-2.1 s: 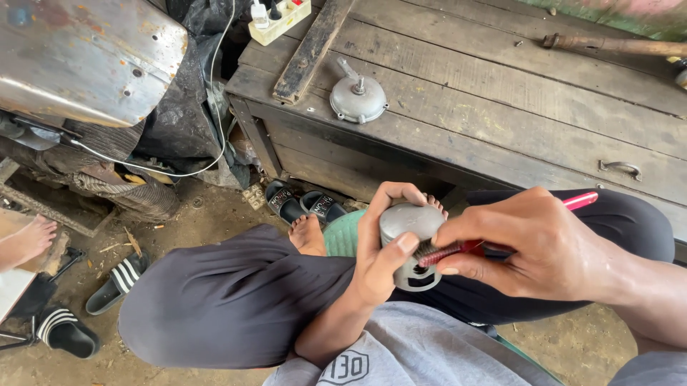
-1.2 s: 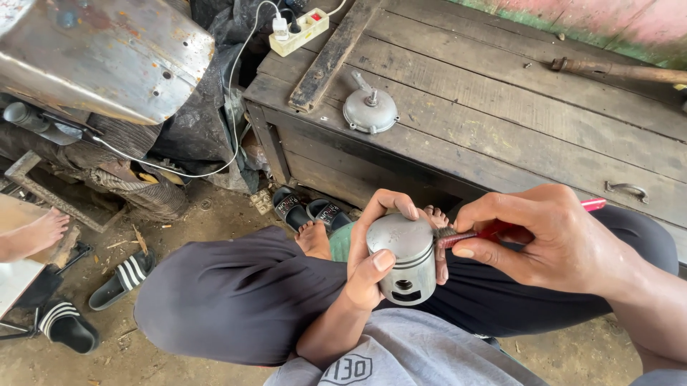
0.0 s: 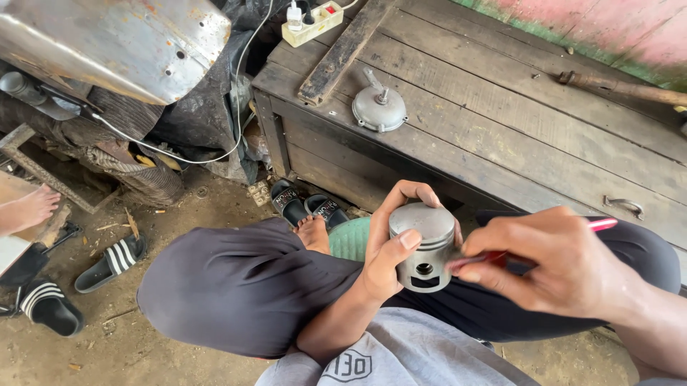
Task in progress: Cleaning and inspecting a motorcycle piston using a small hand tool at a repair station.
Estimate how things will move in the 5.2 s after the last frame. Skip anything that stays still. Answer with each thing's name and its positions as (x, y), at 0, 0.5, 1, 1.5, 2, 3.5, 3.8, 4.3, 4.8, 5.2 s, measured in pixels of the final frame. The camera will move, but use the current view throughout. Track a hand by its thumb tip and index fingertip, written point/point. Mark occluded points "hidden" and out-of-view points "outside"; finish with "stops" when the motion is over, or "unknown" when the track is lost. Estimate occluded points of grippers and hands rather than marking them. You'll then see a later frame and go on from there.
silver metal piston: (423, 247) (421, 244) (421, 249) (429, 256) stops
red toothbrush: (521, 248) (502, 267) (534, 235) (557, 209) (578, 199) (533, 248) (533, 244) (531, 248) (526, 250) (518, 265)
left hand: (413, 238)/(433, 204) (413, 231)/(429, 203) (412, 235)/(431, 205) (423, 239)/(441, 214) (422, 239)/(439, 211) (424, 249)/(446, 217) stops
right hand: (464, 280)/(470, 256) (448, 307)/(450, 291) (480, 266)/(486, 243) (511, 219)/(523, 204) (516, 225)/(527, 202) (481, 261)/(480, 247) (486, 254)/(490, 238) (478, 261)/(477, 246) (468, 268)/(471, 245) (460, 295)/(459, 278)

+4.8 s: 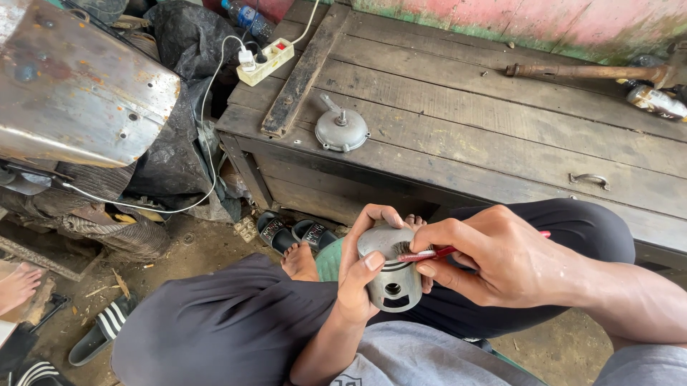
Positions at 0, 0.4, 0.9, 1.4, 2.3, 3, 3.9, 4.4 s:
silver metal piston: (391, 268) (390, 267) (389, 267) (390, 267) (381, 256) (363, 249) (357, 247) (363, 240)
red toothbrush: (470, 247) (464, 262) (480, 244) (481, 243) (477, 255) (479, 231) (488, 242) (474, 219)
left hand: (379, 259)/(400, 223) (379, 259)/(398, 223) (377, 258)/(396, 223) (378, 258)/(398, 223) (376, 252)/(382, 214) (386, 257)/(350, 221) (364, 250)/(344, 210) (370, 243)/(354, 208)
right hand: (425, 271)/(421, 250) (418, 299)/(413, 283) (425, 285)/(422, 267) (428, 287)/(427, 267) (420, 301)/(417, 288) (413, 270)/(421, 253) (431, 291)/(434, 275) (411, 259)/(413, 242)

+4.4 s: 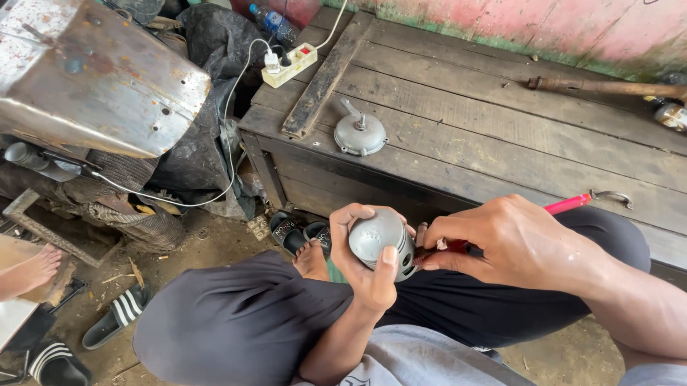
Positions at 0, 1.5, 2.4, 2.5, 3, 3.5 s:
silver metal piston: (381, 244) (380, 236) (380, 241) (379, 240) (387, 252) (386, 259)
red toothbrush: (496, 229) (480, 171) (473, 182) (472, 193) (469, 195) (467, 217)
left hand: (388, 248)/(374, 212) (351, 209)/(381, 192) (351, 209)/(386, 199) (349, 213)/(382, 198) (361, 225)/(383, 207) (382, 254)/(386, 217)
right hand: (429, 266)/(432, 249) (395, 199)/(401, 188) (418, 213)/(419, 204) (417, 230)/(415, 218) (425, 234)/(420, 218) (424, 266)/(424, 248)

